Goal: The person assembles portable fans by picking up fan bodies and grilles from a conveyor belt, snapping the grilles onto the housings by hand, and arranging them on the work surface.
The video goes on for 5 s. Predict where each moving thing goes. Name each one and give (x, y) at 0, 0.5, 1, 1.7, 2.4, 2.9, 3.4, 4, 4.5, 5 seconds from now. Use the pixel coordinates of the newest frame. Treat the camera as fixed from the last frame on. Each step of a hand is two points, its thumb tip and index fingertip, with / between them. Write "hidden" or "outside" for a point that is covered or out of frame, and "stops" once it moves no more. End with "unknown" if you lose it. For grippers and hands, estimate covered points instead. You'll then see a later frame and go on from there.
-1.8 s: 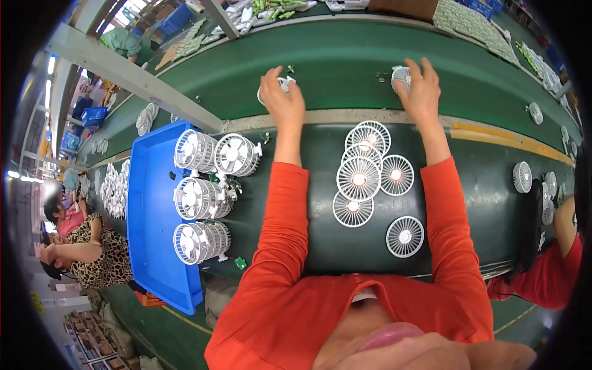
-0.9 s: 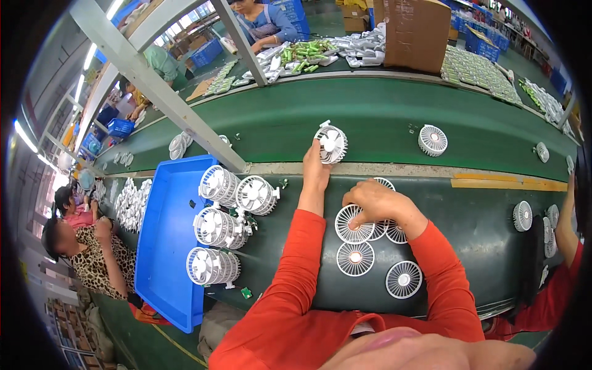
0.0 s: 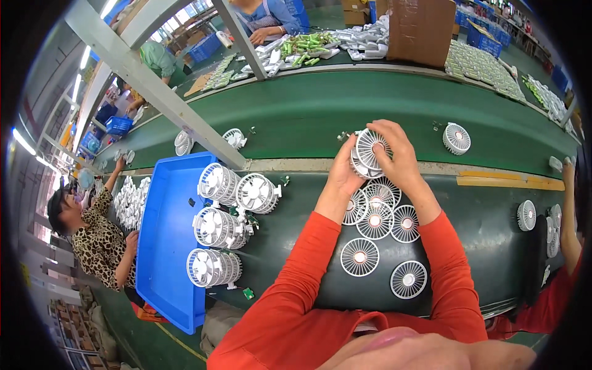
white fan body: (365, 158) (360, 144) (399, 138) (477, 149) stops
white fan body: (234, 139) (234, 139) (234, 139) (279, 145) (366, 162) (357, 159) (368, 146) (419, 145) stops
round white fan grille: (373, 149) (364, 145) (401, 136) (478, 148) stops
round white fan grille: (352, 207) (352, 207) (352, 207) (351, 206) (370, 155) (361, 156) (372, 144) (420, 141) stops
round white fan grille: (383, 191) (383, 191) (383, 191) (383, 191) (383, 191) (383, 191) (383, 191) (383, 196) (382, 199) (378, 180)
left hand: (348, 134)/(366, 132) (347, 143)/(347, 130) (325, 121)/(319, 104) (275, 129)/(273, 124) (343, 139)/(360, 136) (336, 141)/(346, 137) (356, 146)/(352, 138) (335, 147)/(331, 141) (342, 148)/(338, 144) (344, 147)/(339, 143)
right hand: (374, 148)/(371, 127) (367, 156)/(360, 128) (395, 137)/(403, 115) (346, 212)/(334, 183) (368, 150)/(368, 132) (351, 174)/(354, 132) (367, 150)/(372, 125) (372, 205)/(371, 187) (384, 209)/(371, 184) (383, 165)/(378, 155)

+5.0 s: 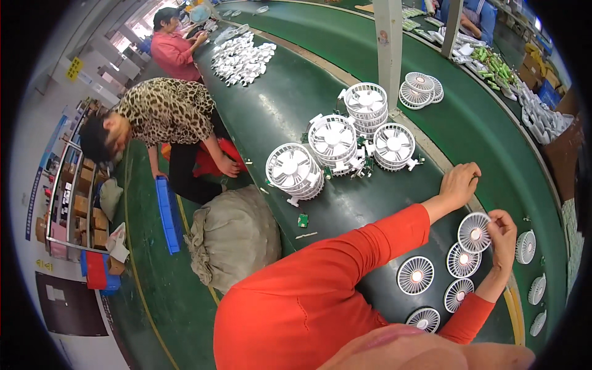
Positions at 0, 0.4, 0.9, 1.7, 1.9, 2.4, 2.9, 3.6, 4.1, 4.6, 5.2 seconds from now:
round white fan grille: (475, 232) (481, 221) (470, 219) (466, 215) (467, 215) (494, 209) (498, 230) (472, 251) stops
round white fan grille: hidden hidden hidden hidden hidden hidden (502, 203) (496, 206) (508, 222) (497, 214) (463, 211)
round white fan grille: hidden hidden hidden hidden hidden hidden hidden (419, 184) (419, 184) (410, 179) (425, 224)
round white fan grille: hidden hidden hidden hidden hidden hidden hidden hidden (490, 218) (435, 307) (435, 307)
bunch of white fan grilles: (421, 90) (421, 90) (421, 90) (447, 121) (451, 126) (484, 187) (474, 215) (438, 258) stops
left hand: (472, 180)/(473, 173) (474, 180)/(475, 175) (468, 181)/(470, 175) (449, 99)/(437, 87) (462, 113)/(449, 109) (491, 193)/(490, 177) (485, 224)/(486, 205) (476, 194)/(477, 174) (487, 198)/(490, 195) (434, 198)/(439, 178) (430, 245)/(441, 237)
right hand: (485, 224)/(488, 213) (485, 219)/(493, 204) (457, 231)/(476, 204) (452, 225)/(472, 200) (454, 226)/(474, 203) (501, 206)/(506, 198) (516, 235)/(501, 209) (485, 212)/(504, 196) (523, 230)/(506, 200) (505, 219)/(498, 196) (452, 224)/(460, 193)

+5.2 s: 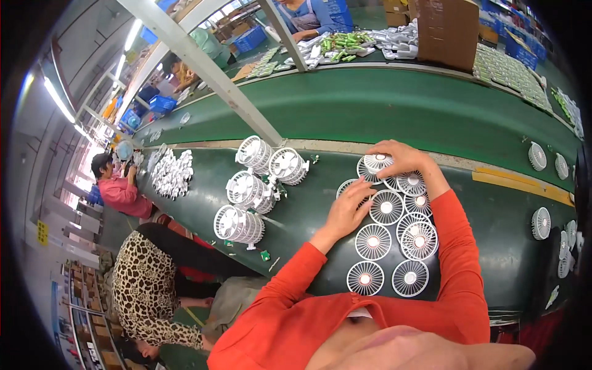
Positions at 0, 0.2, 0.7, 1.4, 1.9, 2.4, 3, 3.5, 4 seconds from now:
white fan body: (286, 164) (286, 164) (286, 164) (288, 167) (310, 143) (354, 151) (352, 145) (438, 124) (438, 124)
white fan body: hidden hidden hidden hidden hidden (286, 168) (286, 168) (281, 168) (305, 174)
round white fan grille: (378, 161) (378, 161) (381, 159) (378, 162) (365, 147) (357, 149) (356, 144) (439, 122) (439, 122)
left hand: (370, 204)/(373, 192) (325, 197)/(326, 188) (274, 206)/(273, 198) (283, 154)/(290, 144) (291, 137)/(286, 129) (335, 137)/(359, 130) (345, 150)/(345, 132) (300, 161)/(302, 146) (307, 163)/(315, 158)
right hand: (378, 177)/(366, 152) (381, 180)/(366, 155) (388, 179)/(371, 153) (384, 181)/(370, 153) (361, 174)/(354, 129) (351, 175)/(347, 134) (356, 157)/(353, 128) (397, 147)/(395, 124) (373, 186)/(364, 161)

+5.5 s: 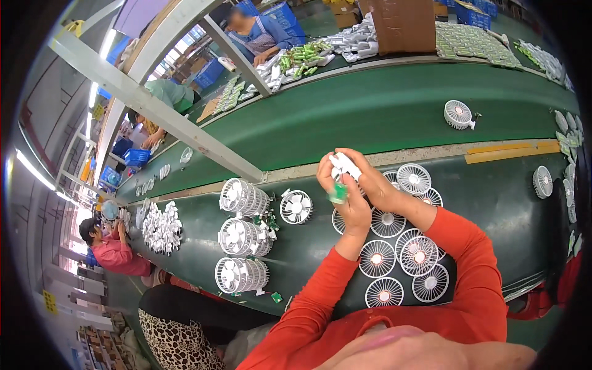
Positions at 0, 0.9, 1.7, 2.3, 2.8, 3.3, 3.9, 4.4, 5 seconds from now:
white fan body: (344, 169) (463, 136) stops
white fan body: (296, 206) (299, 203) (343, 184) (344, 185) (352, 182) (351, 165) (337, 228) stops
white fan body: (230, 275) (230, 275) (230, 275) (230, 275) (230, 275) (230, 275) (236, 259) (274, 223) (346, 210)
round white fan grille: (413, 179) (413, 179) (413, 179) (413, 179) (413, 179) (413, 179) (408, 168) (378, 198) (343, 220)
round white fan grille: (346, 220) (351, 218) (357, 177) (350, 181) (357, 179) (351, 164) (335, 229) stops
round white fan grille: (350, 166) (464, 135) stops
left hand: (336, 173)/(332, 156) (288, 205)/(285, 188) (322, 171)/(326, 164) (323, 179)/(330, 166) (355, 184)/(333, 169) (327, 218)/(316, 201) (223, 260)/(219, 258) (249, 223)/(245, 209) (328, 203)/(344, 191)
right hand: (355, 182)/(340, 149) (360, 236)/(336, 213) (352, 172)/(346, 152) (342, 198)/(332, 161) (351, 167)/(332, 171) (389, 129)/(391, 105) (406, 171)/(399, 150) (384, 174)/(374, 157) (351, 204)/(342, 193)

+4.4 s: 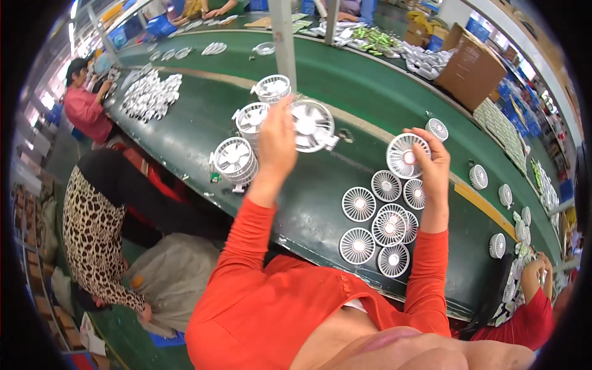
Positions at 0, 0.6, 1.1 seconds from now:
white fan body: (309, 126) (359, 159) (344, 158)
round white fan grille: (408, 155) (367, 159) (350, 156)
left hand: (286, 112)/(288, 100) (346, 145)/(362, 145) (328, 140)/(350, 138)
right hand: (411, 146)/(411, 131) (369, 155)/(368, 141) (333, 177)/(345, 136)

